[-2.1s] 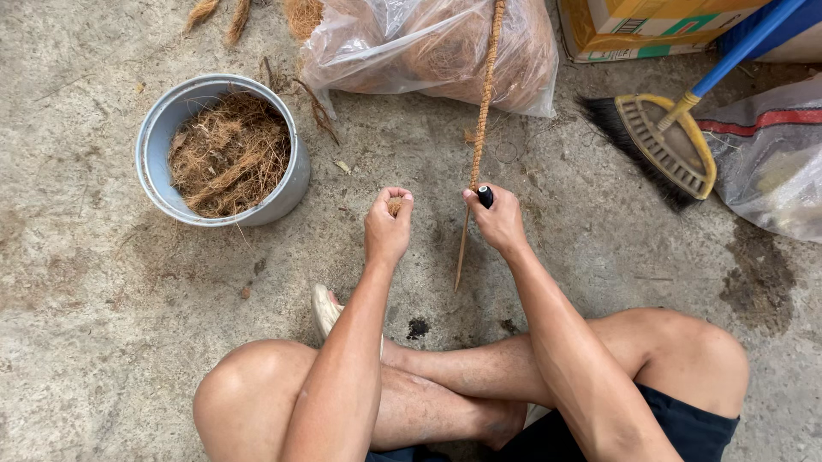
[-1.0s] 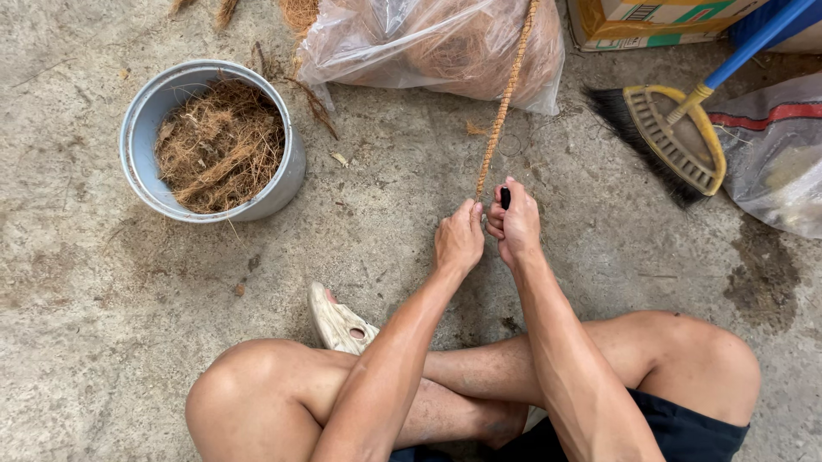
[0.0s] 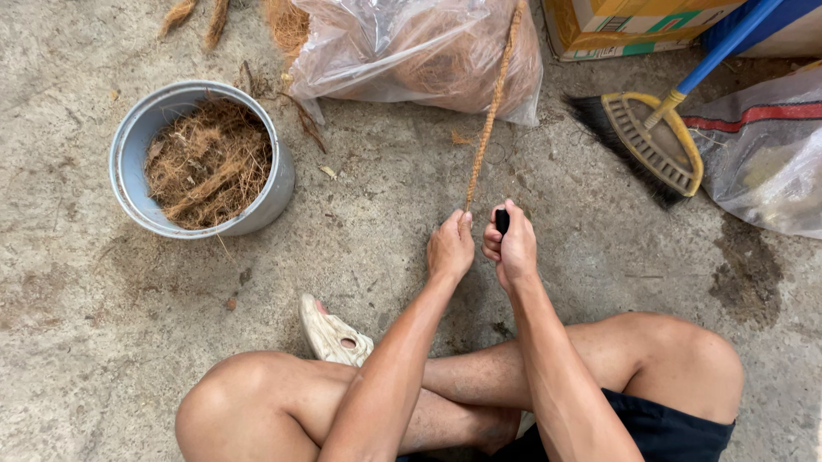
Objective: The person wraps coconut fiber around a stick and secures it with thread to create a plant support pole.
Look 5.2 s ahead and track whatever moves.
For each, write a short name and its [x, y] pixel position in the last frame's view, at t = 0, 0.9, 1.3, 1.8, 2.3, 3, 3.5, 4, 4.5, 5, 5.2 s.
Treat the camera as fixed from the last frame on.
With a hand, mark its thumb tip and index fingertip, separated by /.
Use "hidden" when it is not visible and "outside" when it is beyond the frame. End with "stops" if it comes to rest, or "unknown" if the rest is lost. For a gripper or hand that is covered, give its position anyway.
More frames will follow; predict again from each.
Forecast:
fiber-wrapped wooden stick: [485, 139] [487, 147] [487, 155] [478, 162] [487, 160] [493, 164] [494, 157] [488, 169] [467, 197] stops
black thread spool: [502, 221] [476, 236] [474, 241] [458, 251] [440, 274] hidden hidden hidden hidden hidden hidden
tuft of coconut fiber: hidden hidden [453, 215] [451, 212] [458, 212] [460, 212] [454, 212] [449, 236] [455, 277] [440, 275] [445, 268]
left hand: [468, 213]/[466, 227] [462, 221]/[459, 220] [467, 217]/[459, 220] [465, 214]/[460, 218] [469, 215]/[463, 215] [475, 214]/[469, 216] [474, 216]/[467, 215] [438, 217]/[457, 202] [440, 289]/[442, 237] [413, 281]/[426, 267] [404, 271]/[423, 253]
right hand: [510, 204]/[497, 218] [469, 240]/[469, 232] [467, 246]/[469, 237] [458, 260]/[458, 250] [444, 281]/[449, 273] [449, 304]/[449, 297] [458, 306]/[462, 305] [479, 279]/[474, 267] [454, 294]/[445, 279] [462, 286]/[457, 278] [482, 274]/[473, 269]

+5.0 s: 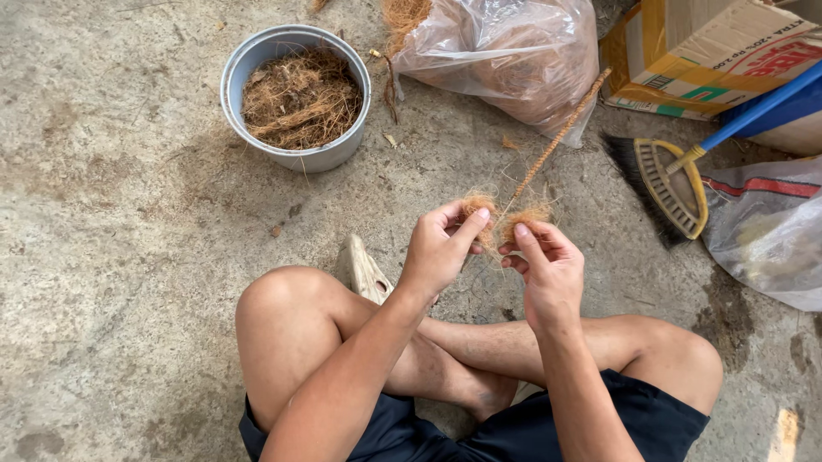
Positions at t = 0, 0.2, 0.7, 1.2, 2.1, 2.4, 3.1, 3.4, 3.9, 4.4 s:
tuft of coconut fiber: [503, 217] [507, 214] [446, 177] [490, 205] hidden hidden hidden [530, 222] [496, 227] [469, 231]
left hand: [486, 213]/[492, 210] [476, 206]/[491, 199] [442, 177]/[444, 170] [488, 210]/[479, 209] [484, 239]/[504, 171] [428, 198]/[473, 151] [431, 212]/[455, 157] [528, 270]/[533, 211] [475, 197]/[499, 158] [456, 210]/[467, 201]
right hand: [519, 230]/[515, 225] [537, 224]/[529, 221] [616, 211]/[613, 206] [506, 221]/[500, 208] [531, 210]/[506, 172] [472, 243]/[463, 191] [458, 234]/[460, 182] [570, 190]/[541, 153] [503, 223]/[496, 175] [470, 246]/[479, 202]

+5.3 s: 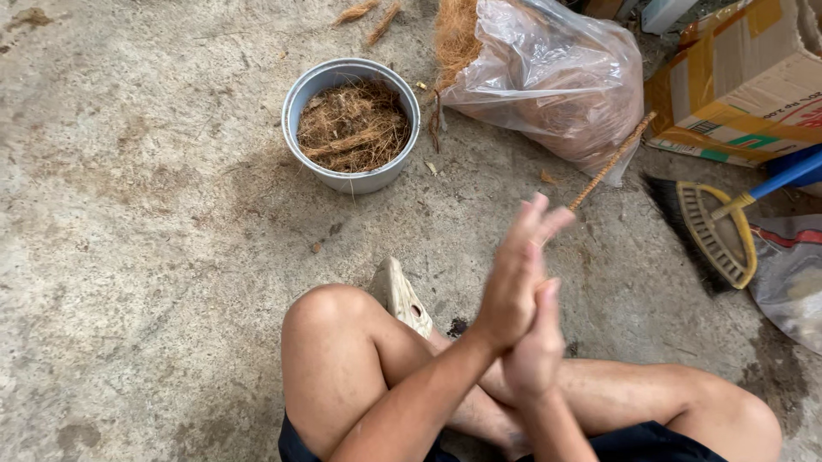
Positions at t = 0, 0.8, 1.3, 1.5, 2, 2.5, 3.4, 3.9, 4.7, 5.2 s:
tuft of coconut fiber: [541, 285] [531, 274] [503, 270] [570, 275] [533, 280] [546, 272] [549, 345] [563, 300] [594, 200] [494, 23]
wisp of coconut fiber: hidden hidden hidden hidden hidden hidden hidden [446, 16] outside outside
left hand: [525, 239]/[562, 211] [507, 232]/[541, 182] [468, 209]/[502, 158] [540, 263]/[583, 217] [499, 227]/[523, 179] [500, 220]/[522, 196] [465, 44]/[434, 55] [446, 18]/[439, 33] outside outside
right hand: [555, 284]/[527, 246] [556, 263]/[527, 223] [523, 308]/[509, 250] [605, 244]/[576, 200] [570, 282]/[533, 236] [591, 259]/[559, 224] [560, 323]/[533, 323] unknown

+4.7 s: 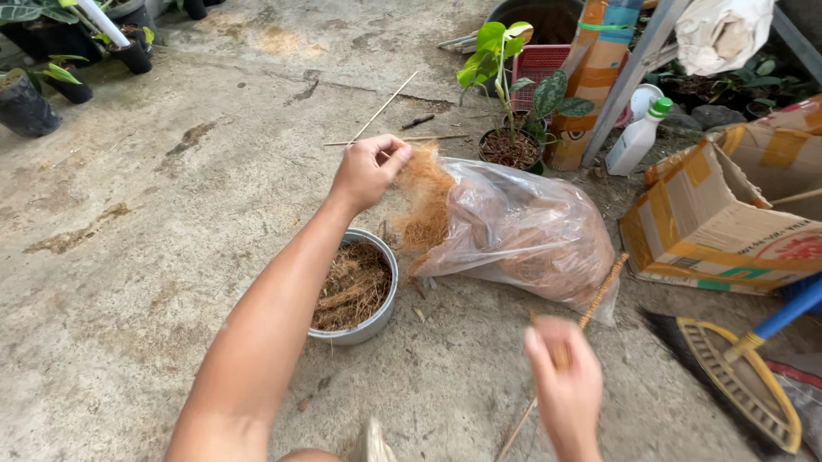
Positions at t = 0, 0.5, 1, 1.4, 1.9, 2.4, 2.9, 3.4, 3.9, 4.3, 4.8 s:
tuft of coconut fiber: [559, 353] [433, 196] [487, 230] [483, 263] [561, 387] [554, 426] outside outside outside outside outside
wisp of coconut fiber: [417, 164] [405, 183] [353, 140] hidden hidden hidden hidden hidden hidden hidden hidden
left hand: [404, 151]/[406, 162] [406, 173]/[408, 174] [343, 139]/[358, 136] [467, 259]/[478, 231] [560, 367]/[537, 278] outside/[650, 450] [501, 410]/[517, 329] outside/[512, 396] outside [491, 458]/outside outside
right hand: [527, 344]/[532, 339] [421, 202]/[429, 202] [471, 231]/[478, 208] [542, 236]/[475, 226] [593, 340]/[555, 308] [678, 419]/[626, 326] outside/[526, 406] outside/[524, 409] outside/[578, 389] outside outside

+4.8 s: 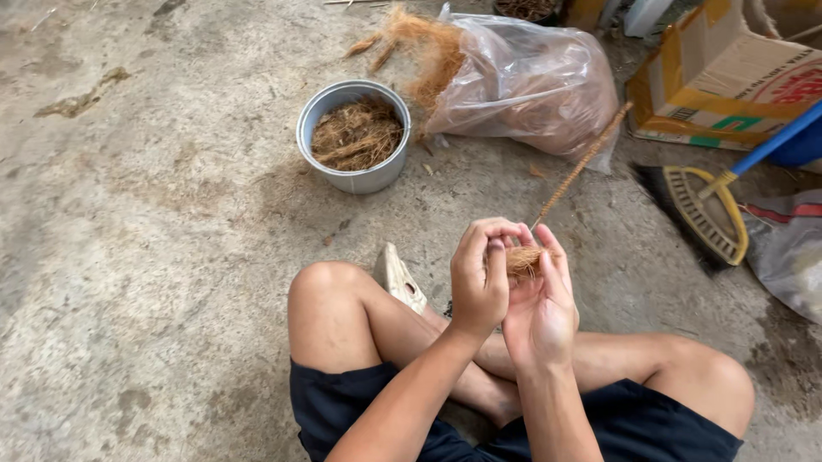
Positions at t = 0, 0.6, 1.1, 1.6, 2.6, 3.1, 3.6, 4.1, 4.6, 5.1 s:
tuft of coconut fiber: [520, 261] [528, 285] [535, 306] [554, 270] [601, 244] [628, 229] [561, 210] [684, 283] [590, 255] [598, 246]
left hand: [499, 241]/[515, 233] [541, 215]/[551, 185] [551, 284]/[560, 283] [548, 273]/[575, 243] [647, 260]/[673, 198] [606, 210]/[628, 163] [552, 163]/[570, 127] [666, 309]/[669, 248] [540, 185]/[546, 161] [595, 253]/[587, 229]
right hand: [551, 257]/[539, 228] [559, 277]/[530, 244] [592, 260]/[572, 229] [574, 268]/[537, 232] [732, 178]/[677, 120] [680, 195]/[640, 141] [604, 242]/[565, 197] [756, 220]/[703, 165] [598, 250]/[576, 222] [631, 242]/[594, 221]

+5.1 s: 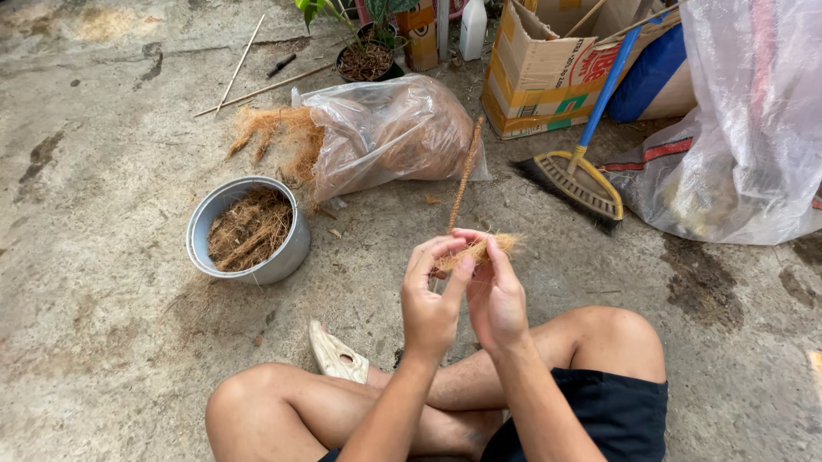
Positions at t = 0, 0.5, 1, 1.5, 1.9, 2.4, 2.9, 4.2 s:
fiber-wrapped wooden stick: [455, 214] [455, 214] [455, 214] [455, 214] [455, 214] [443, 216] [445, 220] [441, 230]
tuft of coconut fiber: [473, 255] [450, 277] [406, 276] [403, 260] [412, 255] [420, 239] stops
left hand: [468, 265]/[459, 244] [453, 292]/[455, 288] [420, 284]/[423, 285] [423, 276]/[424, 278] [425, 269]/[426, 268] [427, 256]/[421, 251] [438, 258]/[432, 255] [435, 260]/[434, 258]
right hand: [499, 242]/[464, 234] [456, 281]/[437, 270] [436, 282]/[436, 283] [434, 280]/[434, 281] [438, 270]/[438, 274] [444, 267]/[443, 271] [444, 269]/[442, 271] [437, 274]/[441, 264]

